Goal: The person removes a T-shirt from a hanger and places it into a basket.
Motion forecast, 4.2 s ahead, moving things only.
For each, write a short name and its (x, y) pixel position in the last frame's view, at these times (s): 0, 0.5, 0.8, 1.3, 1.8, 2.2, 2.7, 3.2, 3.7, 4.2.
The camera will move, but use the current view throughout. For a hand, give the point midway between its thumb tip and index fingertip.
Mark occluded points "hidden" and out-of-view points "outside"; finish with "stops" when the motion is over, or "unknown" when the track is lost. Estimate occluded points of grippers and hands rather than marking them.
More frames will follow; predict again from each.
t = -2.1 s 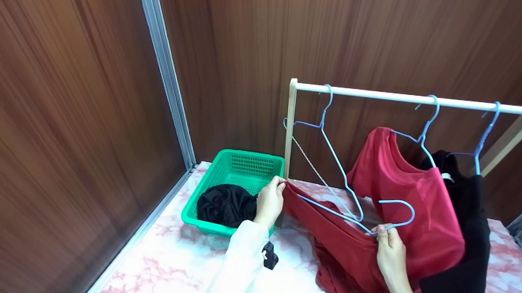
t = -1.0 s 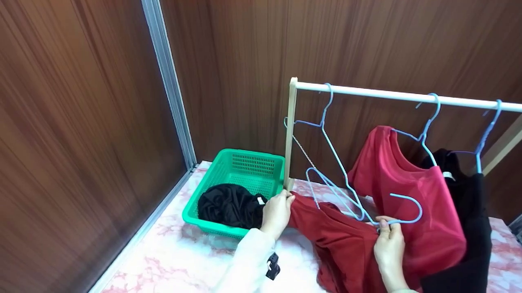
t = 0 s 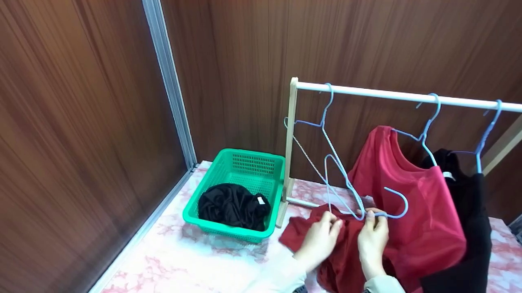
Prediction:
dark red T-shirt: (343, 252) (343, 257) (344, 260) (343, 261) (344, 261) (343, 259) (332, 244) (333, 248) (333, 254) (335, 256)
blue wire hanger: (363, 210) (359, 210) (359, 211) (355, 206) (357, 202) (355, 192) (361, 175) (368, 168) (375, 159) (378, 145)
left hand: (343, 219) (353, 228) (353, 232) (350, 231) (348, 236) (349, 240) (348, 255) (337, 262) (335, 256) (338, 261)
right hand: (372, 208) (363, 208) (363, 210) (353, 213) (360, 208) (359, 198) (365, 183) (373, 174) (385, 163) (387, 160)

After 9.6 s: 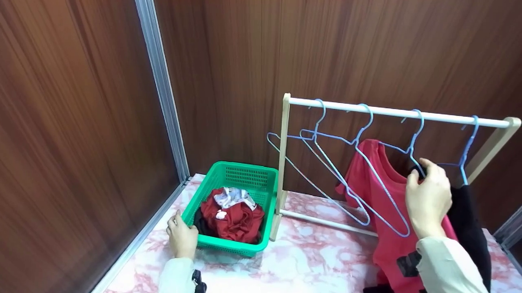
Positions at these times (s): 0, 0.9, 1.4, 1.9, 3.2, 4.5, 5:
bright pinkish-red T-shirt: (393, 216) (392, 214) (392, 214) (394, 210) (390, 215) (366, 236) hidden
blue wire hanger: (410, 157) (408, 157) (409, 157) (416, 153) (414, 166) (387, 214) hidden
right hand: (423, 161) (418, 168) (420, 167) (425, 165) (413, 180) (399, 223) unknown

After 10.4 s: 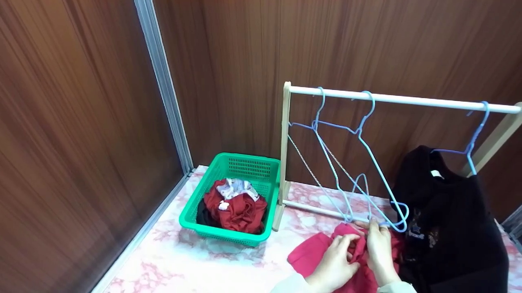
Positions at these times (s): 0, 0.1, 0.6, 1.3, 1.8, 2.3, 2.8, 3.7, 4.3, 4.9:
bright pinkish-red T-shirt: (357, 265) (357, 264) (353, 264) (350, 265) (351, 258) (351, 257) (355, 258) (350, 258) (308, 223) hidden
blue wire hanger: (372, 217) (370, 216) (366, 215) (377, 210) (388, 199) (392, 192) (385, 187) (393, 178) (392, 175) hidden
left hand: (362, 248) (361, 246) (354, 239) (347, 256) (344, 269) (333, 272) (338, 264) (325, 240) (289, 194) unknown
right hand: (368, 216) (367, 216) (359, 222) (371, 217) (389, 202) (393, 199) (389, 195) (397, 181) (398, 178) unknown

